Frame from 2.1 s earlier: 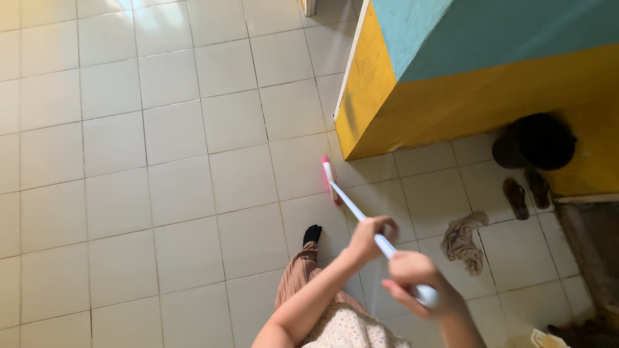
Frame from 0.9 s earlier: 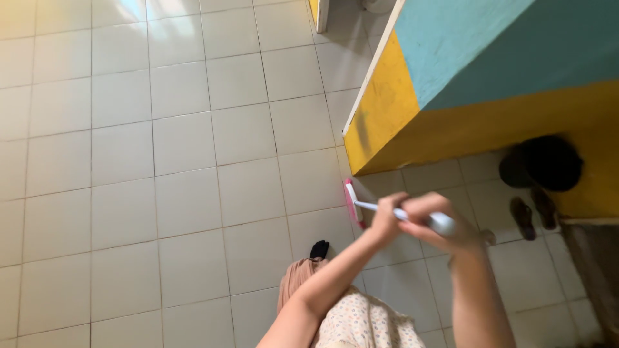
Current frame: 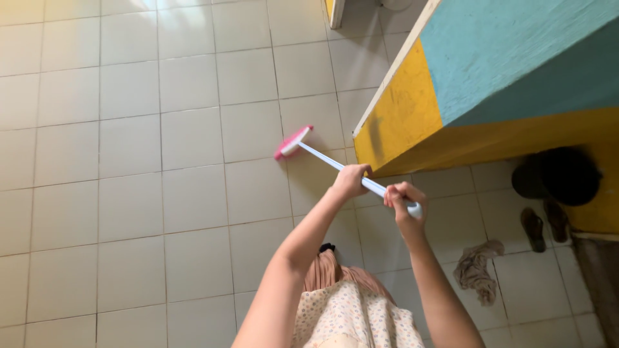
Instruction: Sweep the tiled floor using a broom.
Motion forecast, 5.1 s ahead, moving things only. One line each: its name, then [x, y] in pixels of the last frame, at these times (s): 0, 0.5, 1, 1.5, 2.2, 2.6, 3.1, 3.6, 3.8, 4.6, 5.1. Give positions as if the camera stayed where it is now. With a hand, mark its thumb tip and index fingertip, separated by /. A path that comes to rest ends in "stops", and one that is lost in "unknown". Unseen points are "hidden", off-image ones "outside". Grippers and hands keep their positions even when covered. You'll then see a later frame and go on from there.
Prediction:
pink broom with pale blue handle: [334, 163] [378, 209] [360, 173] [426, 194] [354, 164] [315, 323] outside [228, 273] [216, 276] outside [114, 288]
left hand: [371, 186]/[370, 177] [424, 227]/[425, 218] [390, 194]/[387, 191] [463, 204]/[461, 196] [383, 173]/[369, 176] [356, 270]/[350, 283] [287, 318]/[286, 324] [263, 252]/[260, 257] [264, 259]/[256, 263] outside [160, 254]/[163, 266]
right hand: [391, 190]/[394, 202] [458, 222]/[458, 236] [405, 219]/[407, 223] [506, 197]/[504, 206] [397, 195]/[403, 199] [396, 298]/[405, 297] [287, 339]/[299, 343] outside outside outside [118, 340]/[116, 338]

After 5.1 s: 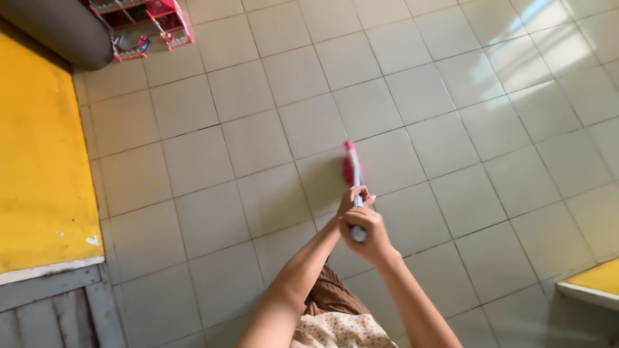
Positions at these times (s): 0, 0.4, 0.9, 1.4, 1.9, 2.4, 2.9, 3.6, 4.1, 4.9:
pink broom with pale blue handle: [357, 183] [360, 183] [201, 229] [285, 175] [284, 199] [202, 199] [297, 153] [188, 183] [245, 167] [175, 148]
left hand: [373, 196]/[362, 201] [386, 220]/[374, 221] [248, 218]/[248, 231] [327, 176]/[321, 186] [339, 223]/[335, 211] [250, 185]/[246, 188] [329, 167]/[328, 174] [240, 180]/[239, 184] [292, 166]/[284, 176] [231, 154]/[229, 155]
right hand: [342, 223]/[345, 222] [371, 263]/[382, 267] [269, 232]/[266, 228] [296, 192]/[299, 196] [369, 235]/[367, 229] [260, 184]/[257, 189] [274, 175]/[274, 172] [260, 180]/[258, 179] [270, 172]/[271, 177] [252, 157]/[251, 156]

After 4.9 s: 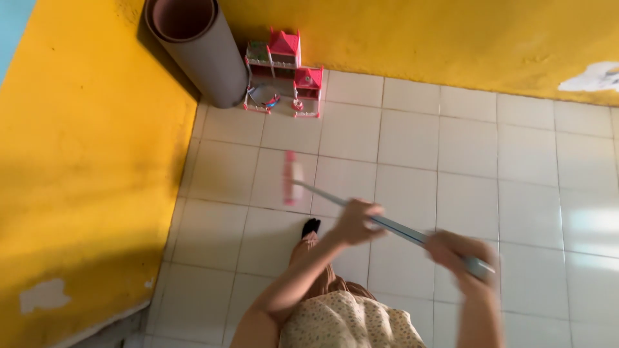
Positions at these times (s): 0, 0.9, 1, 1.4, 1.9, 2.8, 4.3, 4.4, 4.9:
pink broom with pale blue handle: [339, 201] [386, 181] [395, 181] [323, 181] [307, 170] [303, 177] [406, 225] [425, 223] [389, 187]
left hand: [387, 228]/[380, 225] [409, 209]/[404, 209] [415, 209]/[410, 212] [368, 192]/[366, 197] [349, 175]/[348, 180] [345, 193]/[346, 191] [440, 246]/[437, 246] [453, 247]/[448, 245] [414, 228]/[413, 217]
right hand: [437, 255]/[433, 251] [383, 208]/[381, 205] [381, 216]/[381, 214] [398, 215]/[395, 214] [377, 196]/[370, 194] [386, 191]/[381, 197] [497, 281]/[498, 285] [484, 277]/[488, 281] [468, 250]/[462, 258]

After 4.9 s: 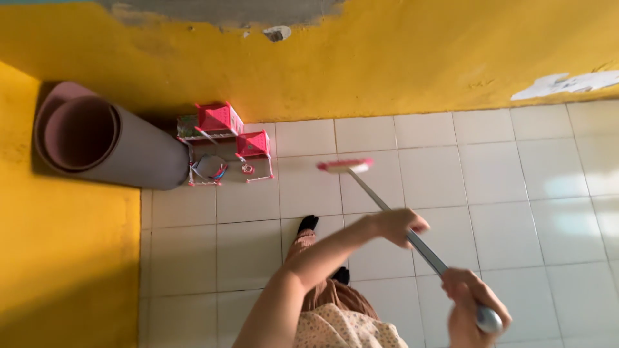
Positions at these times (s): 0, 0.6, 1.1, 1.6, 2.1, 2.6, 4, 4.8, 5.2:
pink broom with pale blue handle: [381, 204] [289, 153] [319, 186] [369, 220] [398, 208] [453, 247] [464, 201] [415, 237] [479, 259]
left hand: [409, 244]/[408, 233] [321, 183]/[315, 185] [357, 213]/[353, 215] [395, 253]/[384, 251] [414, 249]/[406, 246] [477, 282]/[467, 283] [474, 242]/[466, 236] [460, 261]/[436, 267] [530, 299]/[494, 293]
right hand: [460, 283]/[455, 291] [312, 198]/[310, 200] [357, 250]/[354, 258] [398, 284]/[395, 285] [420, 283]/[419, 288] [515, 323]/[513, 325] [518, 274]/[515, 272] [515, 297]/[506, 300] [585, 342]/[584, 341]

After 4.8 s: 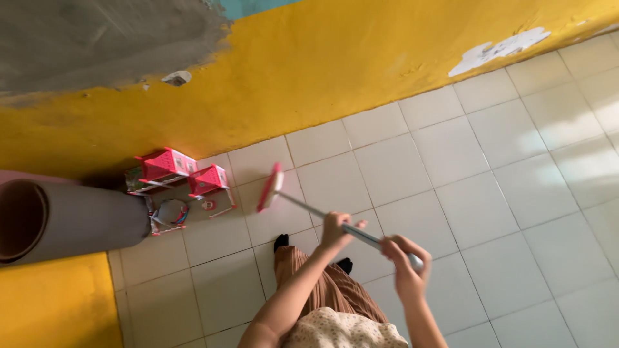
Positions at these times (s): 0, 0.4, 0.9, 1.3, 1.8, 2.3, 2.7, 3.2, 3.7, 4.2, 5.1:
pink broom with pale blue handle: [315, 212] [371, 218] [395, 198] [284, 196] [290, 196] [359, 192] [406, 225] [428, 274] [481, 304] [463, 278] [469, 335]
left hand: [368, 222]/[349, 233] [426, 242]/[399, 245] [430, 231]/[415, 233] [330, 198]/[325, 204] [330, 204]/[323, 206] [376, 198]/[369, 201] [401, 255]/[393, 248] [423, 283]/[408, 282] [446, 346]/[443, 323] [440, 293]/[446, 295] [427, 336]/[430, 335]
right hand: [393, 246]/[389, 251] [444, 272]/[442, 272] [408, 283]/[420, 293] [358, 234]/[361, 237] [330, 220]/[330, 224] [328, 217]/[332, 219] [343, 290]/[351, 298] [383, 335]/[393, 336] outside [483, 319]/[469, 319] outside

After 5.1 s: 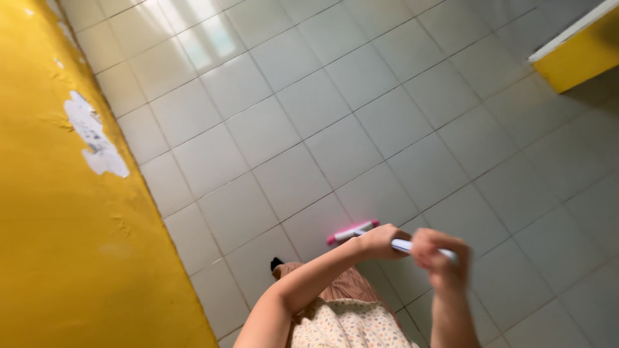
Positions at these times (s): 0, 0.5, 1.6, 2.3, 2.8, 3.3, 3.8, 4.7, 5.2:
pink broom with pale blue handle: [395, 244] [336, 170] [410, 215] [470, 245] [482, 233] [429, 125] [496, 162] [552, 134] [597, 147]
left hand: [406, 255]/[404, 250] [360, 193]/[353, 194] [429, 253]/[430, 251] [493, 311]/[492, 297] [485, 278]/[486, 274] [440, 170]/[434, 163] [521, 202]/[523, 198] [577, 178]/[572, 172] [616, 186]/[615, 182]
right hand: [434, 259]/[436, 269] [372, 215]/[375, 221] [471, 286]/[471, 291] outside [538, 280]/[530, 288] [472, 193]/[468, 196] [595, 177]/[589, 185] outside outside

